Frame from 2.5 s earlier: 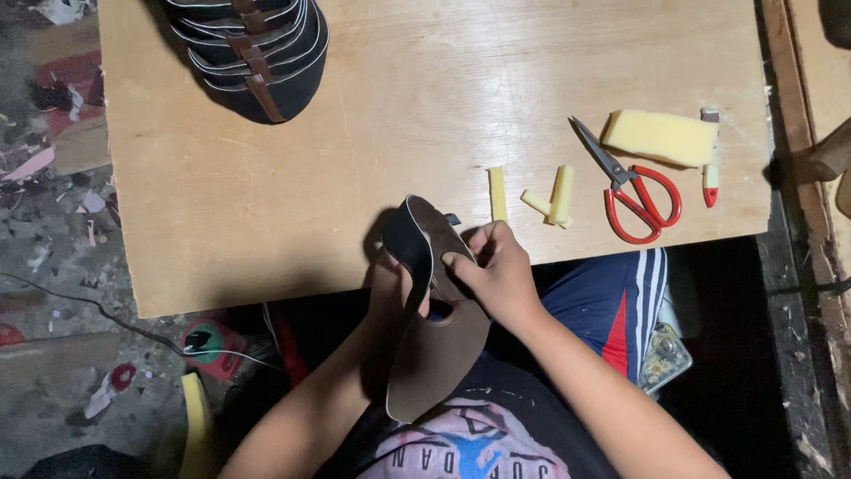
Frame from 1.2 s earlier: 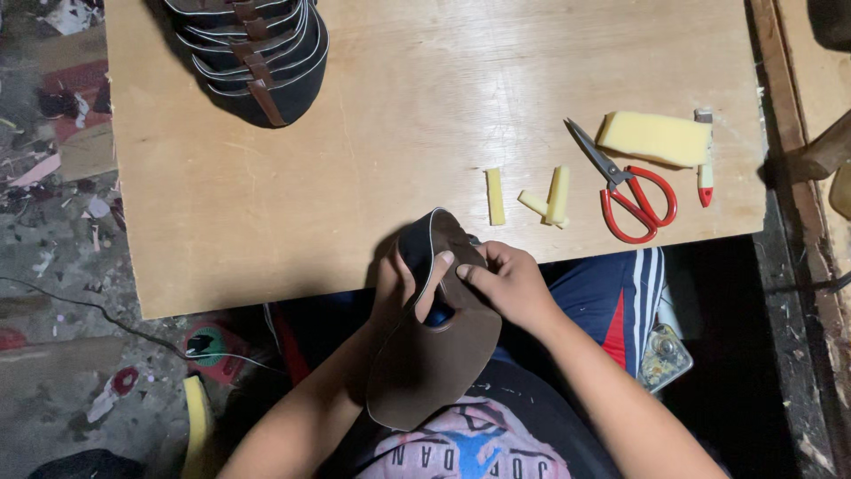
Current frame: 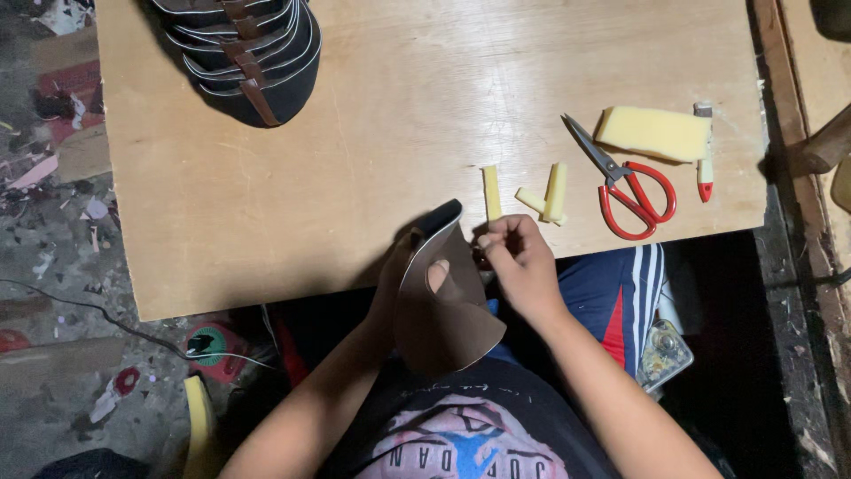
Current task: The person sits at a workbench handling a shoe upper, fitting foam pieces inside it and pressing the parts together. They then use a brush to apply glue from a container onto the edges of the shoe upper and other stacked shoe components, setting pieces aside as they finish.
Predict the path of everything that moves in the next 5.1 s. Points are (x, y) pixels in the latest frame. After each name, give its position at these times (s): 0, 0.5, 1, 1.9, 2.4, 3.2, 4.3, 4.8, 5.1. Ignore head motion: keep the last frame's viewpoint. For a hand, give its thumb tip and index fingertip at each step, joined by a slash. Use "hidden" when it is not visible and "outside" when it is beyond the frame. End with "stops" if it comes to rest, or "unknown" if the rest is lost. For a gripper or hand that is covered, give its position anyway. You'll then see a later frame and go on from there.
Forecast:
black shoe upper with brown lining: (445, 293) (446, 330) (452, 326) (438, 289) (549, 162) (568, 129) (489, 152) (626, 131) (482, 138)
left hand: (448, 262)/(449, 252) (418, 251)/(440, 250) (437, 257)/(445, 250) (451, 260)/(460, 233) (477, 233)/(465, 173) (449, 177)/(446, 163) (434, 195)/(424, 188) (468, 267)/(479, 193) (462, 240)/(462, 218)
right hand: (478, 244)/(486, 232) (460, 274)/(480, 274) (465, 274)/(473, 267) (473, 255)/(479, 257) (513, 195)/(527, 188) (513, 166)/(521, 155) (479, 191)/(488, 181) (516, 202)/(503, 193) (531, 213)/(509, 187)

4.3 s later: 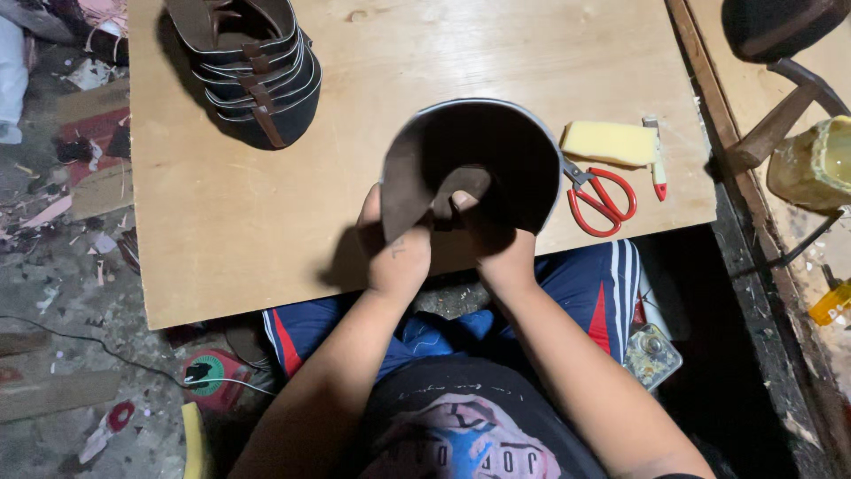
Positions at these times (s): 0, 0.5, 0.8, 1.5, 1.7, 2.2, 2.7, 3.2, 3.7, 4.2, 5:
black shoe upper with brown lining: (471, 166) (590, 145) (462, 151) (462, 248) (457, 239) (465, 319) (400, 327) (432, 359) (409, 360) (426, 364) (436, 286)
left hand: (423, 206)/(414, 200) (456, 264)/(462, 197) (449, 241)/(448, 223) (495, 461)/(479, 423) (470, 386)/(459, 371) (416, 291)/(419, 275) (427, 293)/(436, 279) (423, 278)/(432, 281) (415, 295)/(424, 272) (403, 291)/(422, 269) (404, 233)/(444, 224)
right hand: (464, 201)/(472, 193) (499, 213)/(488, 207) (510, 215)/(491, 197) (535, 374)/(498, 358) (531, 321)/(475, 300) (474, 287)/(467, 260) (465, 255)/(460, 243) (452, 293)/(450, 287) (456, 298)/(454, 284) (465, 280)/(460, 285) (501, 224)/(495, 205)

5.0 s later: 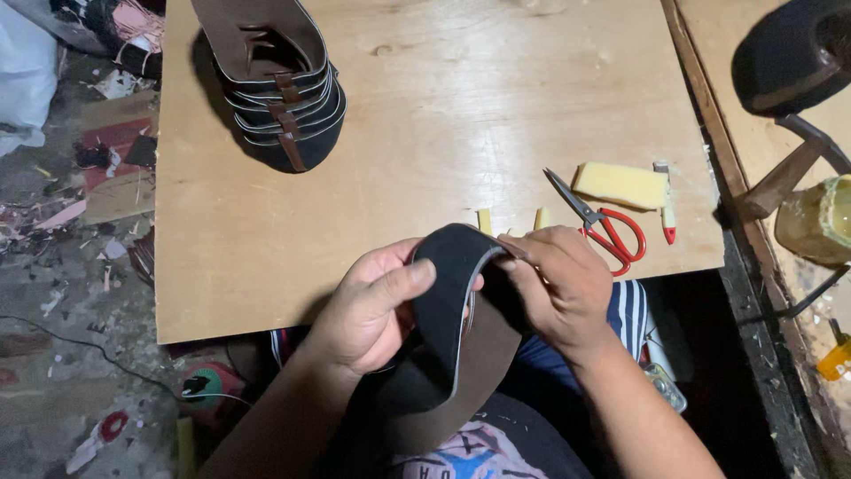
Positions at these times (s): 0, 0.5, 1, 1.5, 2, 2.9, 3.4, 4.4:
black shoe upper with brown lining: (452, 326) (468, 223) (473, 113) outside (268, 23) stops
stack of black shoe uppers: (794, 56) (794, 56) (794, 56) (794, 56) (794, 56) (794, 56) (808, 38) (430, 247)
left hand: (418, 265)/(458, 257) (483, 310)/(467, 297) (388, 272)/(373, 242) (396, 333)/(385, 306) (379, 331)/(372, 310) (372, 305)/(343, 267) (342, 277)/(336, 273) (435, 294)/(431, 259)
right hand: (512, 260)/(507, 240) (601, 255)/(581, 212) (481, 207)/(475, 179) (285, 105)/(287, 73) (314, 169)/(318, 121) (632, 244)/(657, 226) (727, 102)/(796, 54) (537, 274)/(507, 248)

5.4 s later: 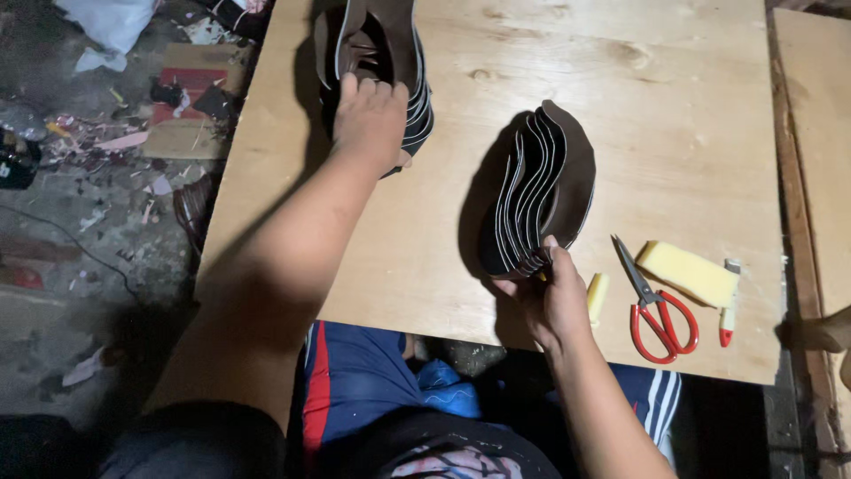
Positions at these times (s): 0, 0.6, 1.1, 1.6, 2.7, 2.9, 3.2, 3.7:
stack of black shoe uppers: (376, 73) (312, 125) (351, 272) (381, 269) (379, 240) (382, 240) (386, 250) (24, 360)
stack of black shoe uppers: (543, 193) (547, 187) (532, 183) stops
left hand: (403, 159)/(398, 91) (310, 178)/(297, 140) (276, 318)/(292, 257) (347, 357)/(355, 313) (372, 359)/(366, 361) (371, 359)/(364, 359) (372, 360)/(364, 364) (141, 397)/(91, 421)
right hand: (554, 242)/(530, 243) (567, 232)/(550, 241) (529, 259)/(538, 228) (495, 293)/(527, 265) (465, 297)/(478, 235) (471, 288)/(489, 257) (473, 302)/(455, 242) (490, 360)/(485, 337)

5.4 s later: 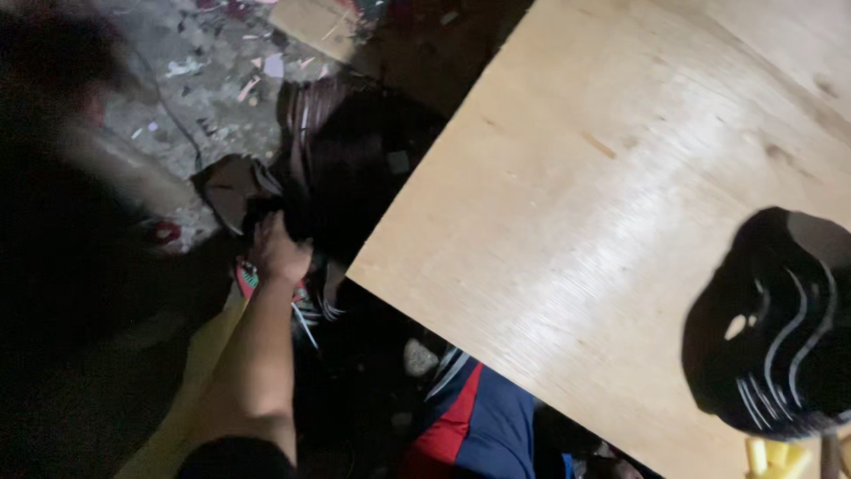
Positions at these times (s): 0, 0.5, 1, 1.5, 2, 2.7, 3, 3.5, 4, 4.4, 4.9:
stack of black shoe uppers: (253, 200) hidden hidden hidden (338, 274) stops
stack of black shoe uppers: (778, 319) (778, 319) (778, 319) (762, 307) (691, 272) (667, 258) (625, 229) (653, 257) (711, 277) (618, 219) (669, 241)
black shoe upper with brown lining: hidden hidden hidden hidden hidden hidden hidden hidden (696, 240) (760, 226) (506, 389)
yellowish glue container: hidden outside outside outside (741, 389) outside stops
small brush with red-tipped handle: outside outside outside outside outside outside outside outside (723, 329) outside outside
left hand: (312, 229)/(275, 193) (420, 294)/(418, 269) (515, 368)/(537, 317) (644, 364)/(695, 310) (573, 320)/(608, 277) (534, 315)/(557, 249) (509, 266)/(496, 209) (581, 263)/(579, 215) (606, 320)/(605, 244) (561, 236)/(535, 180) (591, 372)/(604, 352)
right hand: (599, 474)/(606, 455) (714, 384)/(753, 362) outside outside (630, 370)/(743, 358) (626, 435)/(636, 445) outside outside (631, 313)/(631, 308) (706, 330)/(705, 320) (639, 428)/(647, 405)

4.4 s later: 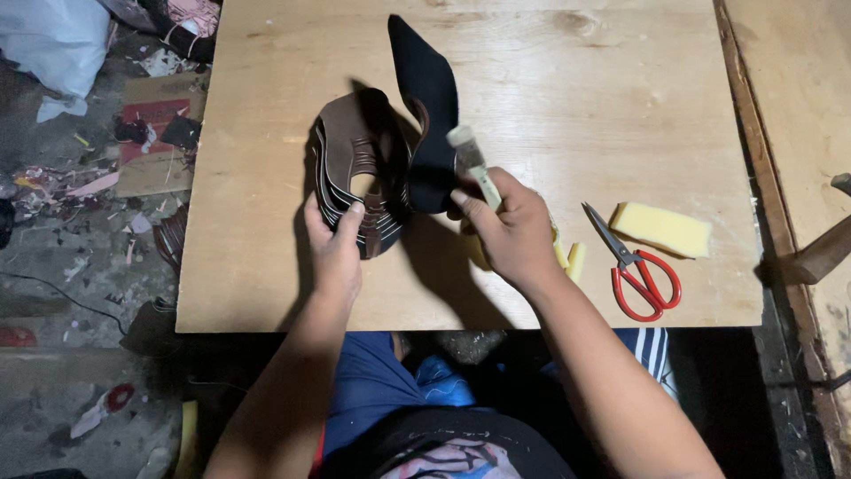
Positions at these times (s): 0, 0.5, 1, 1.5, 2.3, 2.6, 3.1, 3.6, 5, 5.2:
black shoe upper with brown lining: (428, 117) (356, 340) (427, 353) (395, 286) (466, 275) (451, 284) (371, 264) (389, 283) (375, 288) (385, 291)
small brush with red-tipped handle: (480, 173) (493, 294) (539, 278) (561, 258) (581, 280) (628, 289) (563, 261) (532, 227) (510, 291) (525, 277)
left hand: (363, 208)/(324, 183) (417, 288)/(434, 267) (370, 287)/(373, 282) (386, 462)/(425, 444) (548, 317)/(512, 250) (514, 286)/(521, 257) (432, 233)/(432, 208) (437, 271)/(435, 234) (429, 273)/(446, 242) (445, 277)/(467, 256)
right hand: (462, 205)/(459, 198) (472, 304)/(467, 284) (505, 296)/(497, 285) (525, 273)/(518, 266) (540, 303)/(533, 286) (574, 300)/(566, 288) (574, 286)/(580, 258) (535, 244)/(531, 226) (525, 297)/(521, 281) (522, 295)/(523, 277)

